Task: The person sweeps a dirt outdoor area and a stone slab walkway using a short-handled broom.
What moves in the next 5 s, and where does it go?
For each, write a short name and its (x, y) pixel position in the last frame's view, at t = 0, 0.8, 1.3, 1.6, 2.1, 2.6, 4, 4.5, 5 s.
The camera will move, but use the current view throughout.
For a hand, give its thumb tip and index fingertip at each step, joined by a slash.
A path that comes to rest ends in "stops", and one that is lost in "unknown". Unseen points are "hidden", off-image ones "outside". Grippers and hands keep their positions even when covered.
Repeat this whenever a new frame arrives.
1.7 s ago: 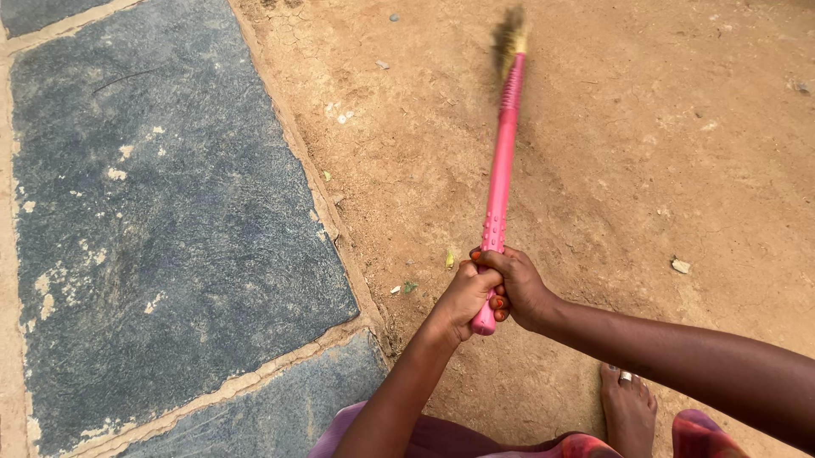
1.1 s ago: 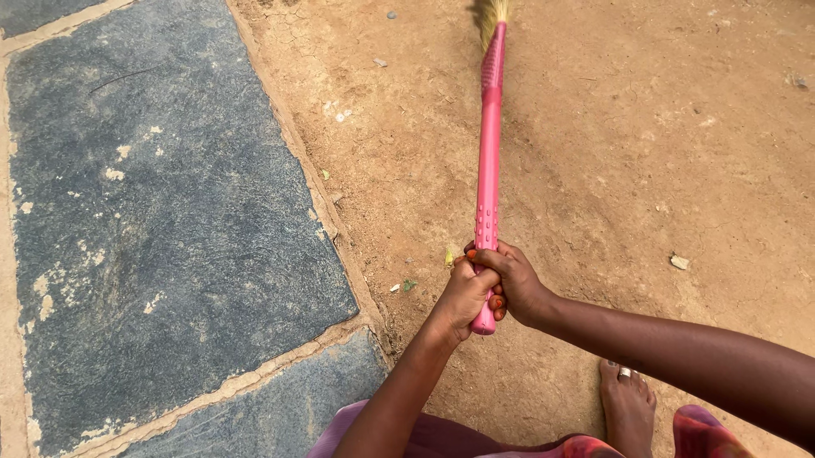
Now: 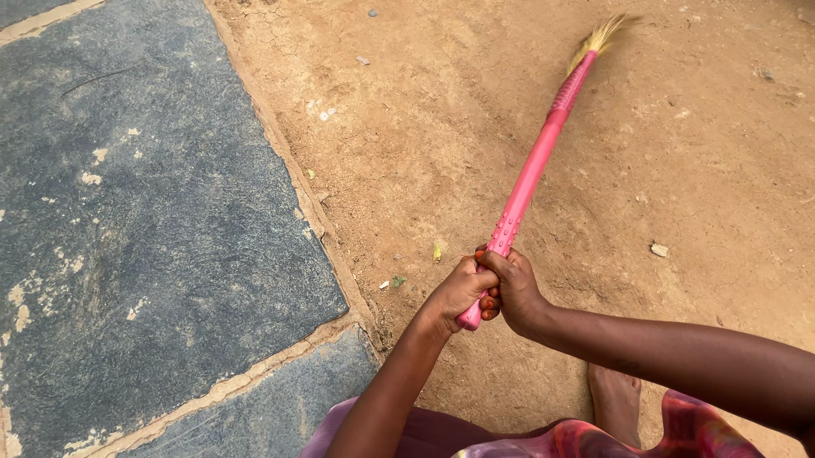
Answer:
grass broom with pink handle: (541, 150) (524, 137) (471, 134) (418, 114) (372, 166) (353, 168) (381, 142) (420, 140) (371, 165)
left hand: (502, 276)/(504, 276) (501, 272)/(501, 271) (490, 263)/(489, 269) (490, 268)/(490, 263) (456, 262)/(463, 272) (451, 248)/(453, 263) (471, 258)/(473, 268) (468, 255)/(465, 262) (453, 249)/(455, 260)
right hand: (481, 252)/(480, 265) (480, 248)/(475, 259) (465, 246)/(460, 258) (456, 255)/(450, 259) (425, 261)/(425, 274) (417, 252)/(421, 267) (431, 254)/(440, 262) (437, 244)/(438, 261) (424, 246)/(421, 261)

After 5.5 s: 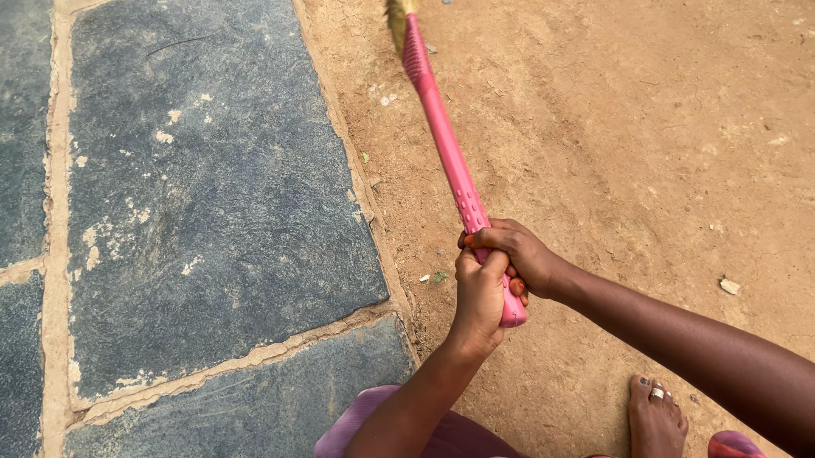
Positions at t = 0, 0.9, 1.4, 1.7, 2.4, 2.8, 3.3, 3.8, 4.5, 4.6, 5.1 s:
grass broom with pink handle: (442, 130) (411, 175) (434, 148) (419, 177) (435, 159) (416, 195) (451, 202) (514, 161) (505, 150) (484, 160) (533, 134)
left hand: (505, 245)/(505, 252) (518, 268)/(521, 279) (524, 273)/(528, 276) (527, 280)/(530, 283) (536, 289)/(538, 294) (544, 299)/(547, 302) (578, 332)/(582, 342) (612, 323)/(610, 323) (591, 308)/(588, 302) (583, 304)/(580, 303) (563, 281)/(565, 281)
right hand: (474, 234)/(473, 248) (480, 264)/(480, 278) (490, 260)/(477, 276) (488, 271)/(480, 286) (499, 277)/(495, 291) (499, 290)/(503, 304) (528, 321)/(527, 336) (569, 300)/(555, 316) (548, 284)/(542, 299) (539, 282)/(531, 298) (535, 251)/(519, 266)

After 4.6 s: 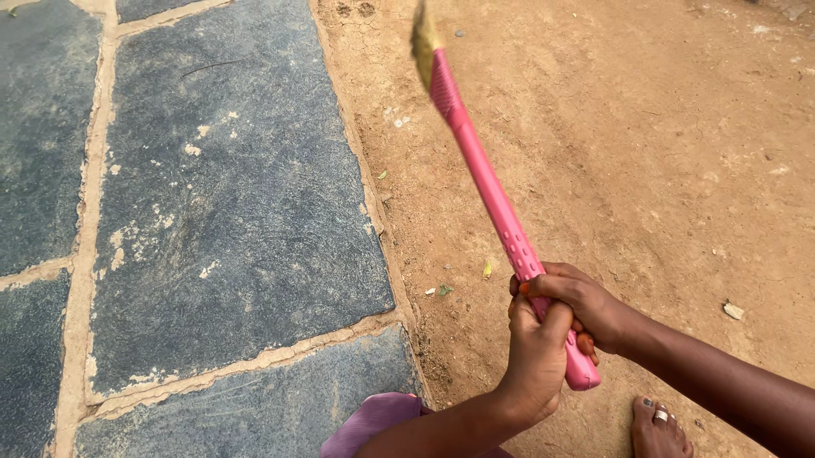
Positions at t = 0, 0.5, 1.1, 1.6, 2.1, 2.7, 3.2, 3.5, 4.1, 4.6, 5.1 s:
grass broom with pink handle: (480, 165) (525, 142) (495, 137) (437, 130) (444, 109) (425, 130) (426, 146) (452, 148) (474, 136) (442, 153) (504, 140)
left hand: (570, 296)/(567, 296) (552, 276)/(554, 277) (523, 256)/(526, 260) (489, 229)/(493, 241) (481, 221)/(483, 231) (457, 226)/(458, 230) (471, 231)/(475, 237) (487, 219)/(489, 226) (513, 199)/(515, 207) (482, 260)/(478, 260) (493, 259)/(492, 262)
right hand: (531, 279)/(523, 295) (528, 251)/(513, 266) (493, 236)/(488, 250) (457, 227)/(460, 235) (450, 218)/(446, 220) (434, 222)/(430, 226) (445, 226)/(439, 232) (465, 218)/(458, 226) (489, 201)/(502, 222) (453, 243)/(449, 244) (469, 230)/(470, 233)

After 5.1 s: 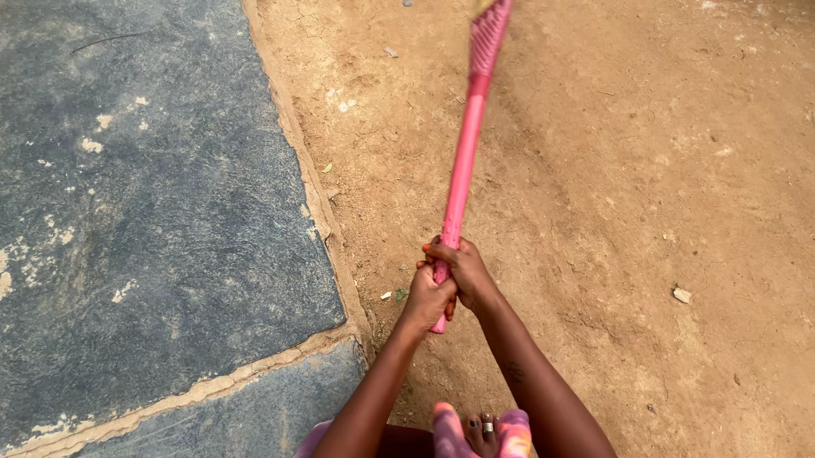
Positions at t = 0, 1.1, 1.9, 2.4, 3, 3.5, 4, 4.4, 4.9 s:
grass broom with pink handle: (471, 127) (385, 197) (383, 208) (394, 211) (419, 216) (464, 216) (465, 212) (494, 213) (481, 215)
left hand: (458, 277)/(456, 279) (420, 276)/(420, 287) (409, 269)/(409, 278) (425, 275)/(425, 280) (443, 286)/(442, 286) (467, 301)/(466, 305) (469, 306)/(468, 313) (471, 310)/(471, 314) (467, 316)/(468, 318)
right hand: (429, 245)/(431, 246) (383, 258)/(384, 262) (373, 247)/(374, 252) (391, 250)/(388, 255) (410, 256)/(405, 254) (446, 261)/(439, 258) (447, 267)/(441, 264) (463, 265)/(460, 255) (458, 272)/(454, 263)

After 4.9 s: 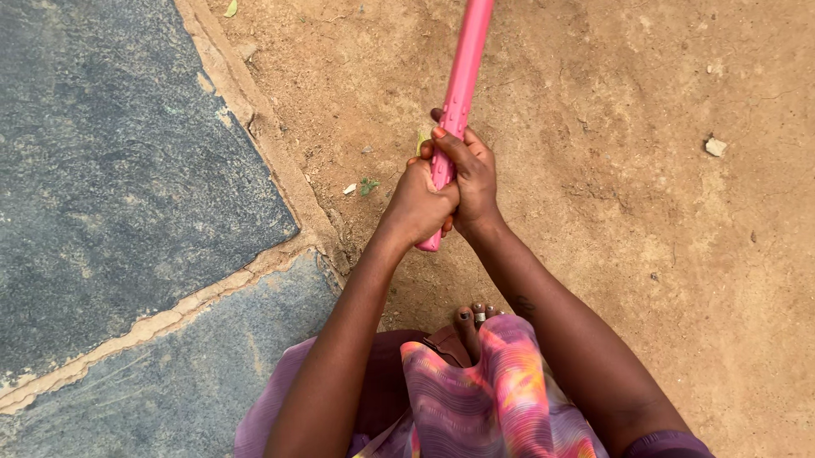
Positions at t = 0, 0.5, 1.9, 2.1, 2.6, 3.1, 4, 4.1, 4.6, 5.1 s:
grass broom with pink handle: (474, 31) (473, 32) (550, 37) (522, 37) (610, 45) (603, 36) (638, 49) (693, 67) (742, 137) (771, 187)
left hand: (455, 189)/(456, 191) (460, 171)/(457, 167) (477, 199)/(472, 196) (475, 197)/(472, 197) (498, 208)/(495, 204) (506, 203)/(501, 199) (629, 240)/(627, 247) (644, 254)/(644, 258) (676, 304)/(671, 291) (632, 295)/(624, 302)
right hand: (440, 132)/(433, 114) (437, 108)/(428, 90) (475, 140)/(471, 124) (467, 137)/(461, 124) (500, 150)/(504, 142) (508, 141)/(513, 130) (603, 206)/(599, 195) (628, 217)/(622, 203) (668, 266)/(657, 249) (646, 255)/(622, 255)

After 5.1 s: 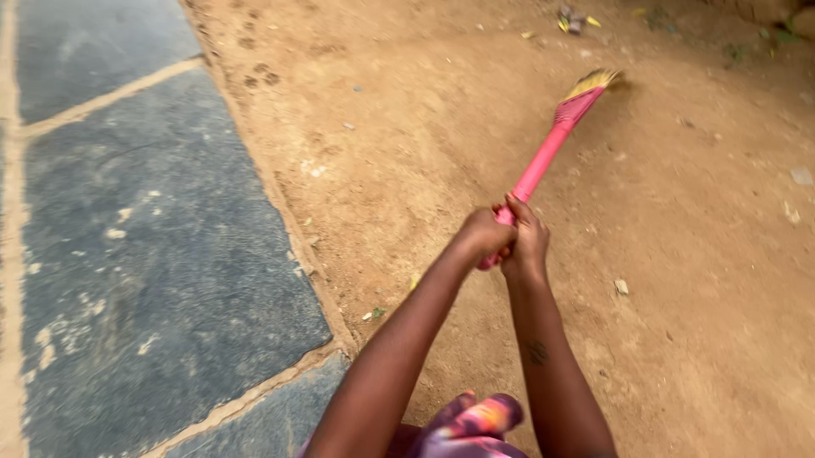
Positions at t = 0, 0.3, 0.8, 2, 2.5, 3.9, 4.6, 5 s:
grass broom with pink handle: (554, 142) (512, 85) (438, 125) (358, 108) (367, 78) (346, 121) (334, 113) (407, 92)
left hand: (512, 231)/(509, 239) (518, 162)/(517, 170) (456, 196)/(457, 203) (434, 167)/(429, 169) (420, 176)/(411, 171) (430, 189)/(419, 201) (423, 176)/(417, 192) (446, 168)/(433, 180)
right hand: (511, 201)/(503, 210) (513, 150)/(506, 160) (455, 196)/(438, 206) (429, 159)/(415, 169) (412, 183)/(391, 187) (426, 170)/(415, 180) (419, 175)/(402, 187) (434, 175)/(422, 177)

